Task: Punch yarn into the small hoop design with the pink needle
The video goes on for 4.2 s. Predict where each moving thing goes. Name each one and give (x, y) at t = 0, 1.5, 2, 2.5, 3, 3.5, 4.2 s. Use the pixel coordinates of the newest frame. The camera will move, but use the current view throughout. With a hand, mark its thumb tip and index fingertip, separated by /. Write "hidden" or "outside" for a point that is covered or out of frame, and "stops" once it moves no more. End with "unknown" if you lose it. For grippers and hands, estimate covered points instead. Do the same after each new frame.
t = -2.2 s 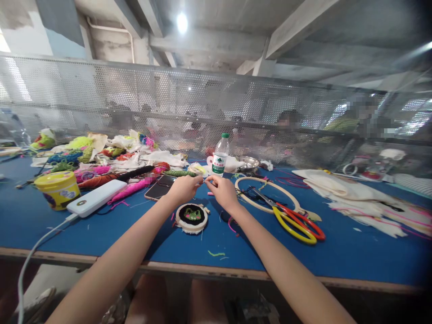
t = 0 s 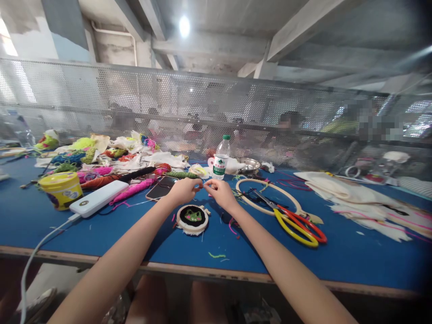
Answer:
black yarn strand: (221, 216) (221, 217) (221, 216) (220, 216) (221, 216) (221, 216) (208, 198)

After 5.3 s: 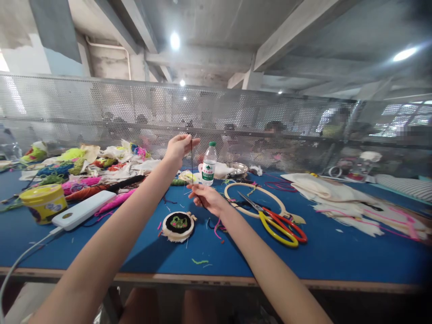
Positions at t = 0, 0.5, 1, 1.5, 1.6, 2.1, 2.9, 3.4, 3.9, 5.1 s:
pink punch needle: (203, 202) (203, 202) (203, 202) (203, 202) (203, 202) (203, 202) (162, 172) (156, 168) (154, 169) (162, 174)
black yarn strand: (192, 169) (186, 171) (187, 171) (185, 172) (186, 171) (220, 183) (196, 183) (191, 187) stops
left hand: (191, 136)/(189, 137) (173, 132)/(173, 131) (175, 134)/(174, 134) (171, 138)/(170, 138) (171, 139)/(170, 140) (205, 189)/(204, 185) (159, 167)/(164, 170) (147, 165)/(154, 161) (145, 164)/(150, 161) (167, 174)/(167, 172)
right hand: (191, 188)/(189, 187) (192, 192)/(185, 191) (191, 192)/(189, 197) (191, 194)/(188, 197) (195, 192)/(192, 194) (219, 179)/(215, 181) (206, 190)/(206, 194) (205, 194)/(204, 199) stops

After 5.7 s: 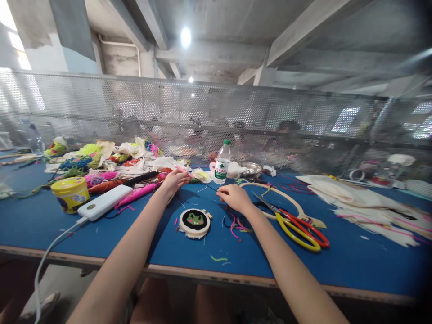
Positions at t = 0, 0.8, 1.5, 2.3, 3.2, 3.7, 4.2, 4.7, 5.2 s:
pink punch needle: (180, 174) (189, 178) (183, 176) (174, 176) (194, 180) (171, 173) (175, 173) (206, 196) (207, 191)
black yarn strand: (209, 186) (210, 192) (210, 200) (208, 201) (215, 200) (212, 193) (213, 199) (214, 206) (219, 205)
left hand: (189, 173)/(187, 173) (201, 178)/(201, 183) (194, 174)/(186, 171) (184, 173)/(179, 173) (202, 180)/(196, 176) (179, 171)/(174, 169) (181, 170)/(177, 166) (209, 196)/(217, 189) (207, 194)/(213, 197)
right hand: (219, 194)/(219, 200) (214, 195)/(212, 188) (218, 192)/(218, 194) (226, 189)/(225, 191) (216, 194)/(215, 196) (230, 188)/(229, 190) (253, 180)/(251, 180) (213, 182)/(211, 190) (229, 174)/(230, 177)

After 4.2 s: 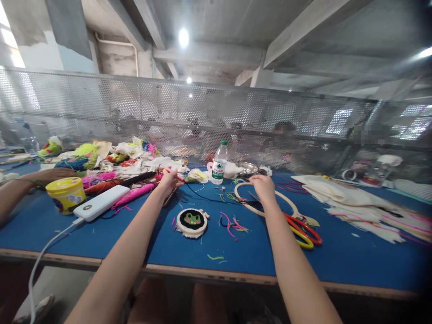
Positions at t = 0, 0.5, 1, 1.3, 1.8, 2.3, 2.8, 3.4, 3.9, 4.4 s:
pink punch needle: (173, 174) (203, 196) (204, 191) (191, 183) (191, 175) (193, 176) (193, 178) (194, 179) (194, 179) (186, 177)
black yarn strand: (211, 199) (211, 205) (216, 204) (217, 204) (204, 206) (208, 200) (213, 198) (219, 195) (222, 193) (193, 200)
left hand: (179, 170)/(174, 167) (206, 196)/(214, 189) (205, 193)/(210, 197) (196, 179)/(196, 182) (196, 173)/(193, 173) (200, 176)/(197, 175) (200, 177)/(198, 176) (200, 177)/(198, 176) (199, 177)/(197, 176) (191, 175)/(191, 177)
right hand: (250, 180)/(248, 180) (211, 182)/(208, 190) (226, 174)/(227, 177) (241, 172)/(242, 175) (210, 187)/(203, 186) (211, 186)/(208, 191) (218, 183)/(215, 184) unknown

